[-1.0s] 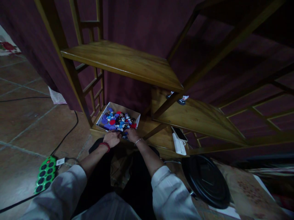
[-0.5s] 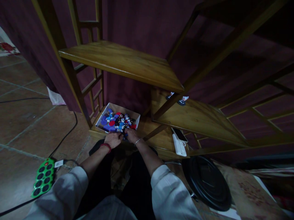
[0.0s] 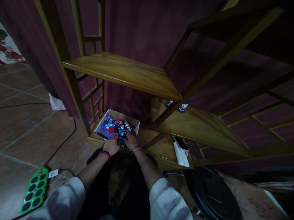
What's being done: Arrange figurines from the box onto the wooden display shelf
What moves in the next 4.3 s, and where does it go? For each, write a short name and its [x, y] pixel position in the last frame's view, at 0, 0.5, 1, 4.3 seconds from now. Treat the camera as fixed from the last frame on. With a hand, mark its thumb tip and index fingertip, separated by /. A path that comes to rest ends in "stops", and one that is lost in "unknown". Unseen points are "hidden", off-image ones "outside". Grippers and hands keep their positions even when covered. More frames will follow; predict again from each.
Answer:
right hand: [125, 139]/[126, 130] [123, 138]/[124, 135] [127, 137]/[126, 136] [123, 133]/[123, 131]

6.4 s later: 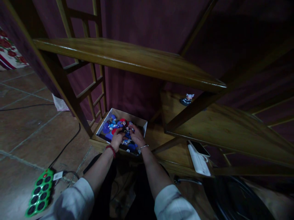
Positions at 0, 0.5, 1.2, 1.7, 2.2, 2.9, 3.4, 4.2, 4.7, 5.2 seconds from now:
small white-haired figurine: hidden [129, 128] [131, 130] [129, 129] [119, 130] [121, 130] [122, 130] [121, 131] [121, 131] [124, 134]
right hand: [131, 131]/[128, 126] [131, 130]/[129, 126] [132, 129]/[132, 128] [128, 130]/[128, 129] [134, 130]/[132, 127] [131, 134]/[128, 130] [135, 135]/[131, 132] [134, 137]/[130, 135] [131, 136]/[129, 136] [131, 135]/[130, 134]

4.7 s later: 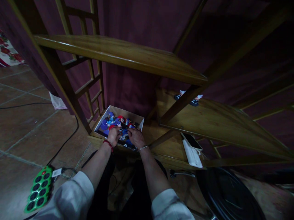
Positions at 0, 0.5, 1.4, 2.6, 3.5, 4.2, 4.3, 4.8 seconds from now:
small white-haired figurine: [119, 127] [122, 130] [122, 127] [132, 127] [132, 127] [132, 128] [132, 127] [126, 128]
left hand: [121, 128]/[120, 127] [122, 128]/[122, 126] [122, 131]/[121, 127] [114, 127]/[114, 125] [113, 127]/[114, 126] [117, 133]/[118, 130] [119, 132]/[121, 130] [128, 130]/[128, 130]
right hand: [128, 132]/[126, 131] [129, 131]/[127, 130] [129, 131]/[127, 128] [131, 129]/[131, 129] [132, 129]/[131, 125] [132, 130]/[131, 127] [131, 130]/[131, 127] [127, 131]/[124, 126]

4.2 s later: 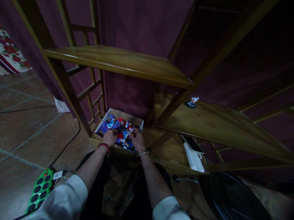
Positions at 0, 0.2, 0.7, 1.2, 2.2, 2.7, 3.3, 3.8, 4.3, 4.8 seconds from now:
small white-haired figurine: [131, 130] [131, 130] [125, 130] [118, 130] stops
left hand: [117, 135]/[118, 132] [119, 134]/[121, 132] [127, 133]/[127, 132] [120, 131]/[119, 132] [121, 130]/[118, 130] stops
right hand: [131, 132]/[131, 129] [131, 132]/[130, 129] [126, 133]/[124, 128] [132, 133]/[130, 127] [129, 132]/[128, 127] [129, 132]/[128, 126] [126, 133]/[124, 125] [127, 133]/[129, 123] [129, 132]/[129, 125] [130, 135]/[127, 133]

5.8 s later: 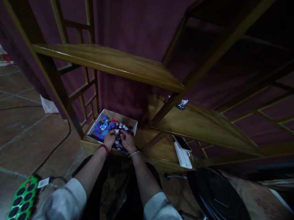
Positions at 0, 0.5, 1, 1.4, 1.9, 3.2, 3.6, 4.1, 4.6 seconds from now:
small white-haired figurine: [117, 131] [121, 133] [125, 132] stops
left hand: [118, 135]/[119, 131] [122, 138]/[124, 134] [112, 133]/[113, 130] [108, 131]/[107, 126] [112, 133]/[114, 128] [107, 132]/[111, 130] [103, 130]/[106, 128] [110, 128]/[109, 123] [110, 126]/[110, 124]

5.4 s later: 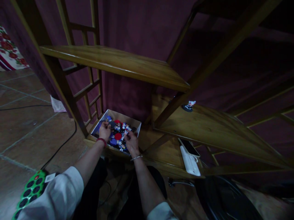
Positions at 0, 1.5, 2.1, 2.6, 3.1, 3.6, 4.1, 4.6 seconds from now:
dark round figurine base: [112, 125] [122, 134] [123, 132] stops
left hand: [110, 125]/[109, 123] [121, 133]/[120, 133] [121, 131]/[122, 129] [121, 132]/[123, 129] [122, 131]/[122, 131] [123, 130]/[122, 132] [122, 129]/[123, 132] [122, 132]/[124, 130]

